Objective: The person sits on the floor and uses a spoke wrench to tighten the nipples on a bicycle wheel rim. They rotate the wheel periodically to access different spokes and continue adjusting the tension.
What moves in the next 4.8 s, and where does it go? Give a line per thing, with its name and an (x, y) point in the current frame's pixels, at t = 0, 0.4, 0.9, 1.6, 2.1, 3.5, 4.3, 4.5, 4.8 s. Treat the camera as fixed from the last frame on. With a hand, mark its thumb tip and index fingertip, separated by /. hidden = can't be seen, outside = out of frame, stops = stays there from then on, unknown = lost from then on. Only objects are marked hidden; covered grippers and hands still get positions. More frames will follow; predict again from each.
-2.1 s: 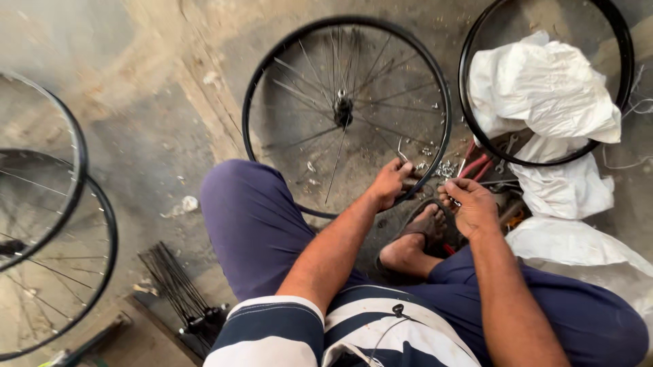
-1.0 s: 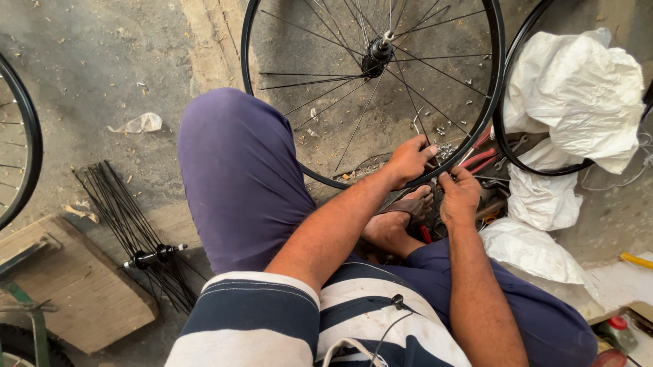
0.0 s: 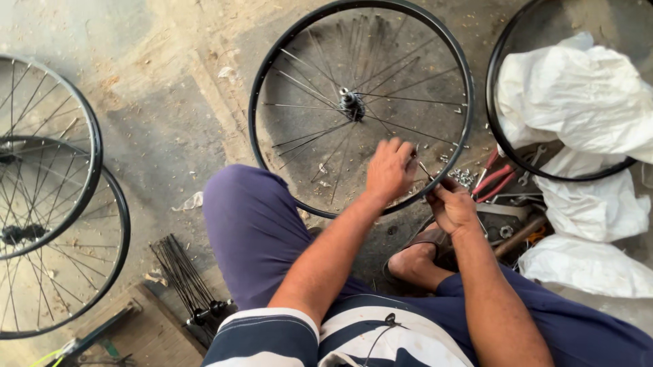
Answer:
partly laced black bicycle wheel: (356, 107) (357, 114) (357, 116) (358, 118) (361, 120) stops
left hand: (420, 163)/(412, 158) (420, 172)/(422, 172) (429, 171)/(436, 164) (431, 125)/(432, 116) (275, 77)/(262, 73) (272, 75)/(262, 73) (270, 79)/(261, 74) (269, 87)/(261, 77) (268, 89)/(260, 77)
right hand: (433, 181)/(434, 174) (440, 189)/(443, 176) (446, 176)/(449, 164) (451, 178)/(438, 172) (455, 183)/(442, 180) (456, 186)/(441, 185) (458, 169)/(439, 171) (458, 178)/(444, 178) (457, 178)/(444, 178)

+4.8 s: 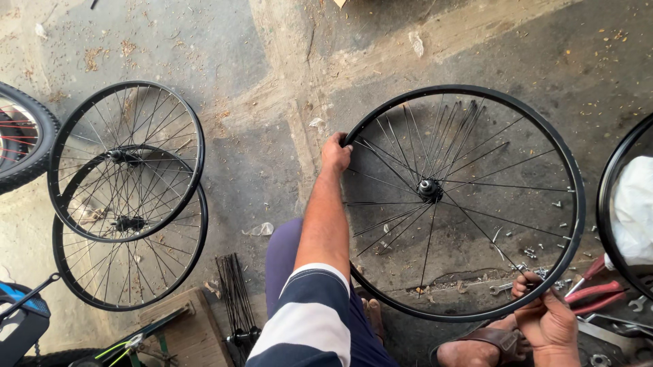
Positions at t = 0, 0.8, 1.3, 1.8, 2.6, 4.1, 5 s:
left hand: (352, 144)/(347, 132) (348, 129)/(344, 137) (350, 137)/(346, 138) (351, 146)/(347, 137) (513, 277)/(516, 272) (522, 276)/(526, 274) (518, 277)/(524, 277)
right hand: (546, 284)/(529, 278) (544, 287)/(526, 280) (545, 284)/(525, 279) (544, 283)/(529, 280) (526, 284)/(530, 275) stops

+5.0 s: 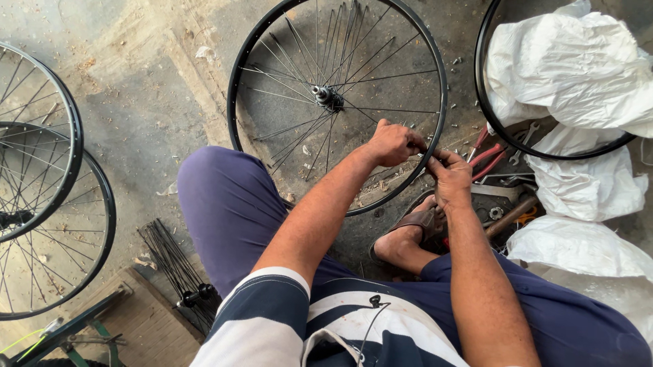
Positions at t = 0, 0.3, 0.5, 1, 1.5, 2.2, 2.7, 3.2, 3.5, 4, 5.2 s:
left hand: (417, 152)/(423, 152) (418, 153)/(423, 151) (418, 153)/(423, 152) (417, 152)/(422, 151) (424, 150)/(418, 152) (426, 148)/(421, 147) (430, 140)/(427, 135) (428, 142)/(426, 132) (426, 140)/(427, 132) (429, 141)/(430, 132) (325, 128)/(323, 128)
right hand: (429, 158)/(430, 151) (430, 158)/(431, 152) (429, 159)/(431, 151) (427, 159)/(430, 152) (426, 159)/(428, 152) (427, 162)/(435, 150) (434, 153)/(439, 140) (431, 150)/(436, 137) (431, 148)/(437, 134) (435, 145)/(434, 136) (402, 169)/(404, 175)

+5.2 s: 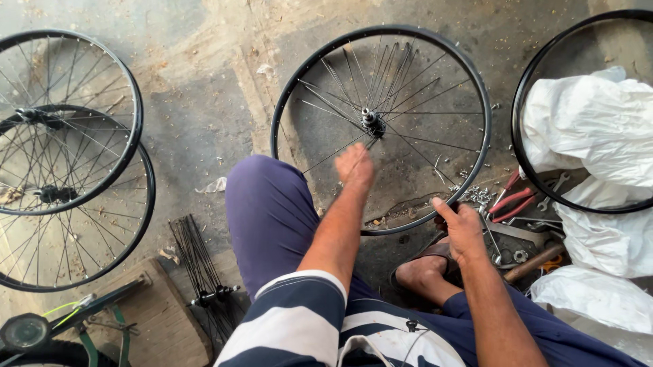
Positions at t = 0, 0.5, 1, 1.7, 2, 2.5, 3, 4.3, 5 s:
partly laced black bicycle wheel: (377, 126) (379, 123) (382, 120) (384, 120) (385, 120) (382, 121) (383, 118) (397, 123) (397, 123)
left hand: (362, 154)/(360, 153) (416, 172)/(405, 167) (398, 151)/(392, 152) (351, 115)/(356, 106) (353, 112)/(362, 105) (339, 113)/(332, 112) (419, 170)/(423, 181) (465, 195)/(457, 201) (467, 195)/(461, 202)
right hand: (437, 200)/(437, 207) (445, 192)/(444, 199) (448, 188)/(455, 189) (461, 147)/(468, 147) (441, 173)/(449, 176) (422, 207)/(427, 204) (409, 212)/(410, 203) (473, 223)/(475, 217) (468, 220)/(467, 214)

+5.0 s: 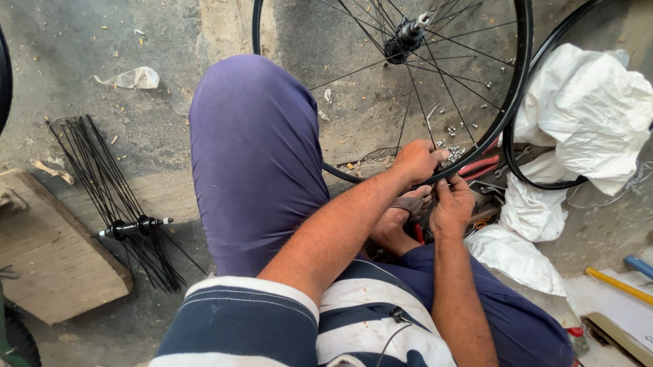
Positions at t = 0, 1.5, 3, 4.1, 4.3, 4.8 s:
partly laced black bicycle wheel: (400, 46) (388, 36) (385, 36) (386, 41) (393, 43) (393, 55)
left hand: (447, 153)/(436, 157) (411, 145)/(405, 141) (412, 128)/(409, 129) (421, 147)/(404, 139) (430, 153)/(432, 127) (438, 162)/(429, 153)
right hand: (441, 179)/(441, 172) (421, 155)/(422, 150) (418, 151)/(418, 148) (419, 156)/(420, 151) (419, 157)/(421, 152) (436, 165)/(441, 164)

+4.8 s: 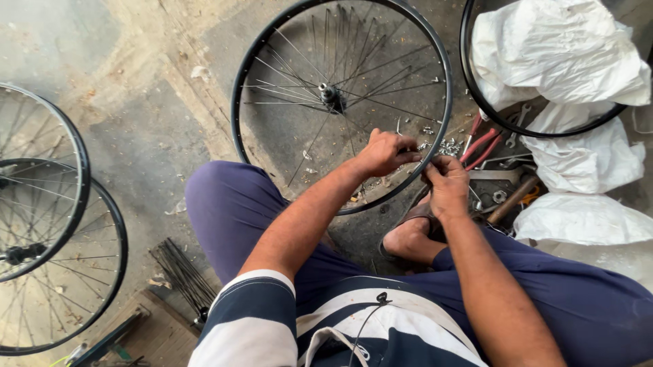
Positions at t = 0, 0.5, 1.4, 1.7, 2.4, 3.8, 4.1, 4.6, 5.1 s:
left hand: (418, 160)/(410, 156) (419, 163)/(419, 155) (412, 152)/(412, 143) (408, 154)/(410, 148) (390, 94)/(381, 96) (310, 28)/(312, 17) (410, 159)/(412, 151) (394, 163)/(392, 162) (392, 156)/(388, 155)
right hand: (426, 163)/(430, 159) (428, 167)/(431, 159) (422, 153)/(424, 146) (420, 147)/(417, 145) (430, 147)/(423, 151) (434, 161)/(428, 162) (434, 154)/(426, 158) (409, 160)/(405, 159) (402, 161)/(401, 157)

